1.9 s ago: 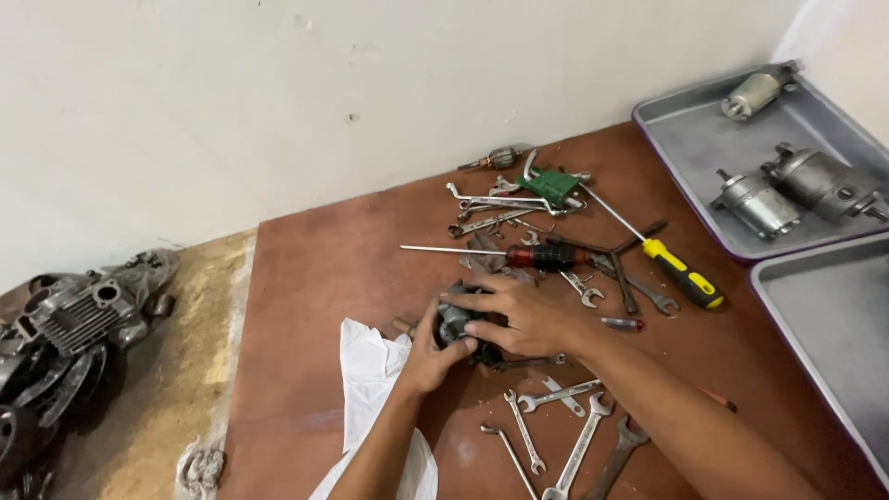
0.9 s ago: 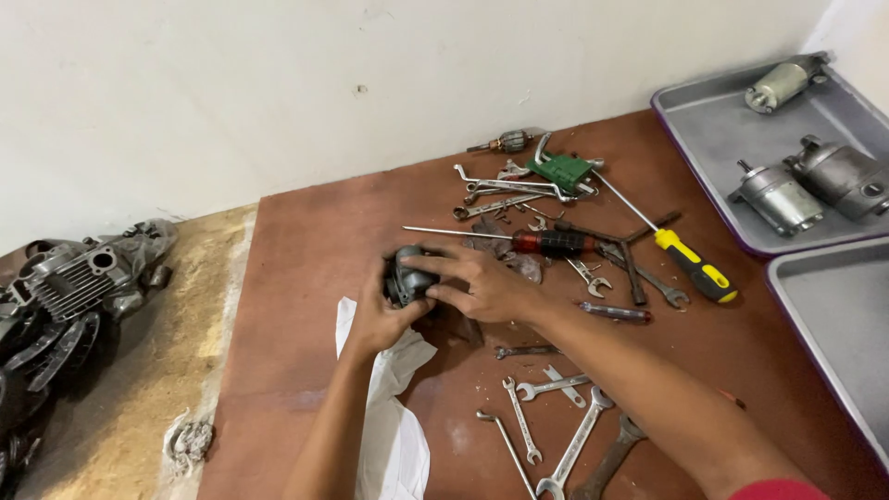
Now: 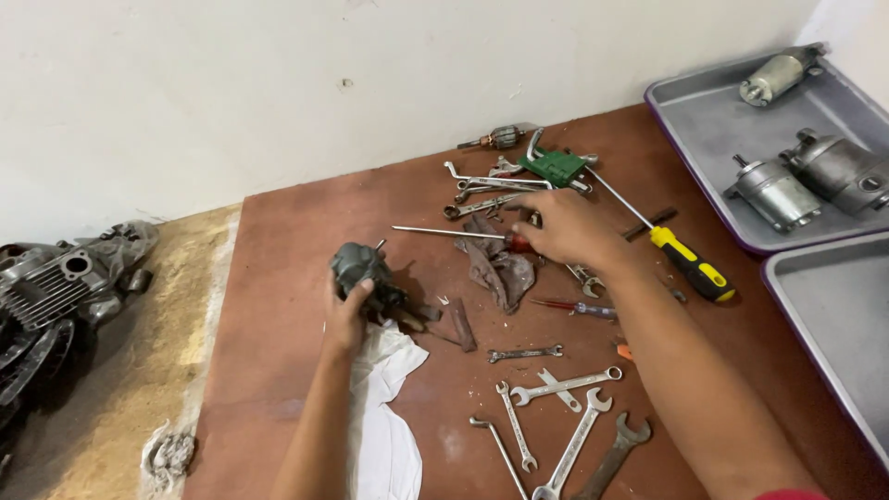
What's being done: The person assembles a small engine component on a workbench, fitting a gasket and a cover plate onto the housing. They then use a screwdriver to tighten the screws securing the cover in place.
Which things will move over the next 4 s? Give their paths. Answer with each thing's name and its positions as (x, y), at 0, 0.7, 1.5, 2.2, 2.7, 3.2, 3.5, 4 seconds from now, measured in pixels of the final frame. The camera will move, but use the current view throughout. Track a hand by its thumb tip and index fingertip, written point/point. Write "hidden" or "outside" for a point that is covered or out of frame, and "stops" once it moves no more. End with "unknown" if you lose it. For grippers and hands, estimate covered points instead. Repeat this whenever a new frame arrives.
grey metal carburetor with cover: (364, 276) (362, 276) (360, 278) (361, 279) (362, 280) (364, 282) (367, 281) (388, 282)
left hand: (369, 283)/(356, 251) (360, 281)/(360, 257) (362, 288)/(355, 258) (361, 288)/(355, 258) (363, 289)/(356, 258) (364, 295)/(357, 260) (376, 293)/(358, 258) (412, 301)/(383, 258)
right hand: (514, 228)/(514, 204) (525, 206)/(521, 198) (519, 218)/(520, 211) (527, 206)/(524, 196) (504, 225)/(508, 216) (507, 219)/(507, 202) (479, 215)/(477, 202) (419, 288)/(406, 280)

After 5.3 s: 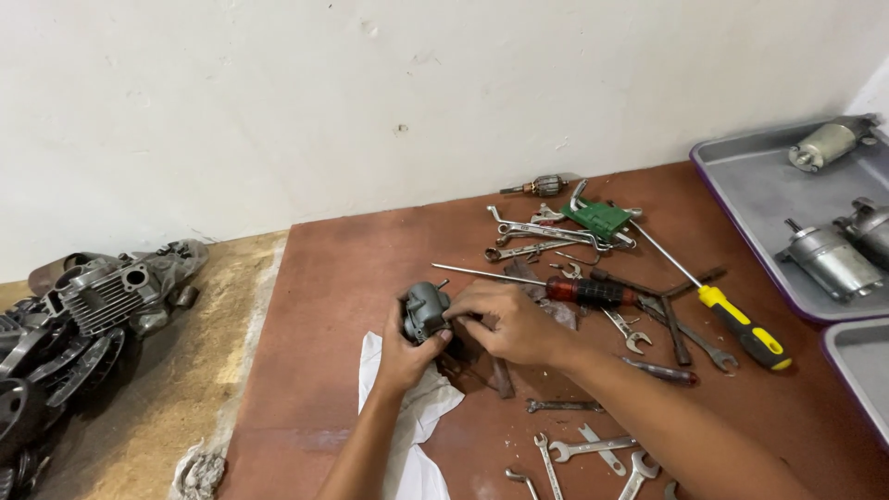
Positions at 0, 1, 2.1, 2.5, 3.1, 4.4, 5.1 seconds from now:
grey metal carburetor with cover: (425, 312) (427, 311) (428, 311) (428, 311) (426, 310) (448, 318) (454, 320)
left hand: (448, 333)/(426, 291) (448, 327)/(425, 290) (456, 319)/(423, 291) (456, 318)/(424, 294) (457, 316)/(418, 290) (476, 333)/(434, 294) (481, 337)/(437, 293)
right hand: (465, 325)/(451, 317) (451, 319)/(457, 313) (458, 314)/(462, 307) (459, 312)/(461, 305) (461, 315)/(457, 306) (543, 244)/(546, 246) (550, 256)/(535, 246)

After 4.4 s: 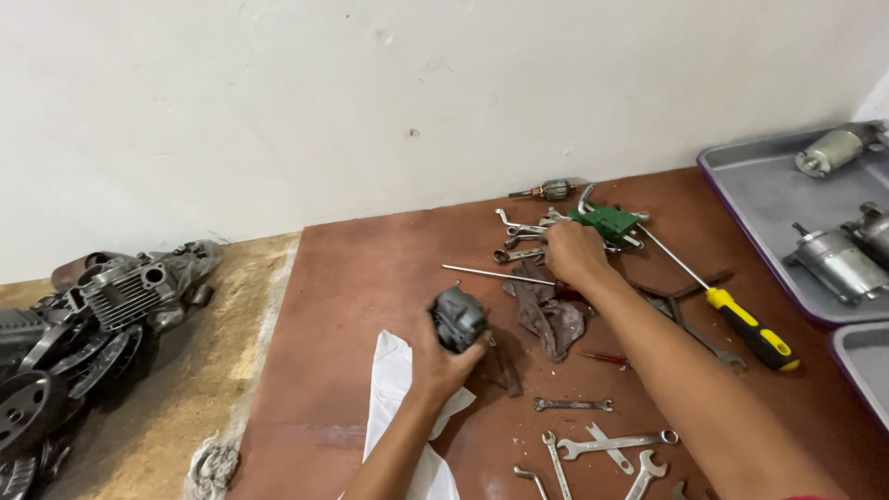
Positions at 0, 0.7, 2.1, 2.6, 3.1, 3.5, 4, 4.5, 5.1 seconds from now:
right hand: (552, 249)/(554, 251) (559, 260)/(543, 251) (476, 344)/(467, 335) (481, 342)/(464, 337) (475, 331)/(470, 328) (478, 349)/(468, 334) (477, 337)/(470, 327) (477, 344)/(468, 331) (479, 345)/(466, 326)

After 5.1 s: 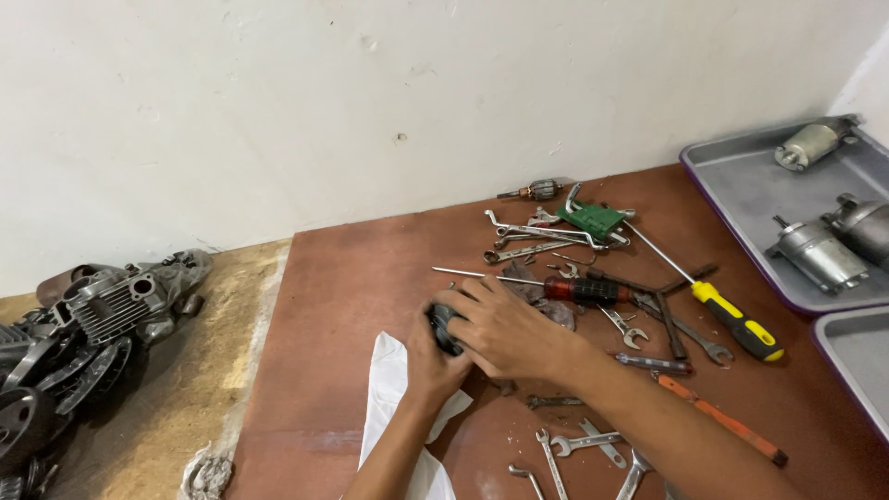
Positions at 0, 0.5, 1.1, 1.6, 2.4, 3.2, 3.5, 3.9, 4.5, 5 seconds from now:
grey metal carburetor with cover: (444, 326) (456, 321) (461, 322) (463, 328) (461, 332) stops
left hand: (477, 338)/(439, 298) (483, 336)/(442, 294) (486, 338)/(444, 295) (484, 347)/(443, 299) (488, 347)/(448, 299) (489, 347)/(451, 306) stops
right hand: (469, 343)/(455, 325) (535, 232)/(542, 232) (522, 259)/(530, 251) (457, 307)/(453, 293) (458, 314)/(457, 302) (453, 322)/(453, 298) stops

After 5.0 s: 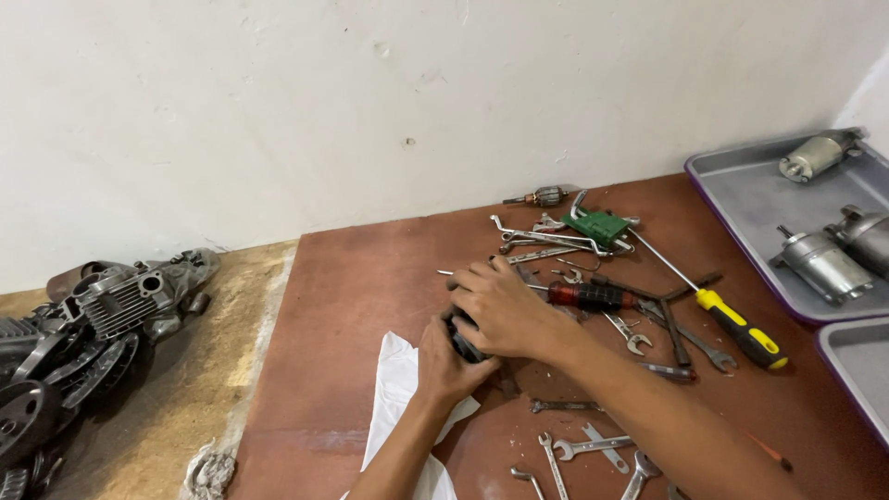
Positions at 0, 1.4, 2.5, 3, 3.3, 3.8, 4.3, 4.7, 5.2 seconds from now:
grey metal carburetor with cover: (464, 337) (470, 335) (410, 309) (415, 311) (415, 312) (418, 317) (419, 319) (426, 322) (431, 326)
small metal screw: hidden hidden hidden hidden hidden hidden hidden (479, 284) (443, 301)
left hand: (499, 353)/(459, 315) (496, 347)/(462, 308) (423, 309)/(407, 299) (427, 321)/(412, 295) (425, 323)/(412, 294) (431, 334)/(417, 296) (429, 338)/(417, 298) (435, 348)/(426, 297) (439, 357)/(433, 301)
right hand: (461, 325)/(460, 301) (494, 365)/(486, 345) (557, 292)/(563, 281) (571, 329)/(573, 312) (573, 329)/(583, 319) (565, 265)/(564, 257) (544, 276)/(540, 264) (486, 288)/(481, 277) (449, 300)/(443, 291)

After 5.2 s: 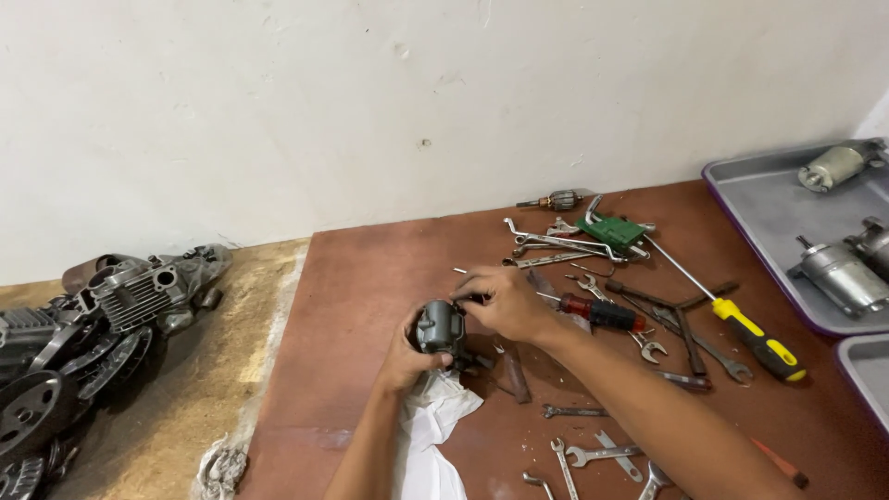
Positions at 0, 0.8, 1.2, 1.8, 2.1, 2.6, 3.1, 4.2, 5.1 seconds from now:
red and black handled screwdriver: (574, 306) (574, 306) (574, 306) (574, 306) (556, 307) (564, 307) (577, 340) (518, 224) (422, 191)
right hand: (460, 304)/(454, 295) (459, 302)/(450, 295) (461, 300)/(451, 294) (544, 283)/(538, 273) (546, 304)/(549, 291) (546, 300)/(545, 278) (567, 269)/(539, 247) (520, 218)/(506, 215) (448, 209)/(445, 221)

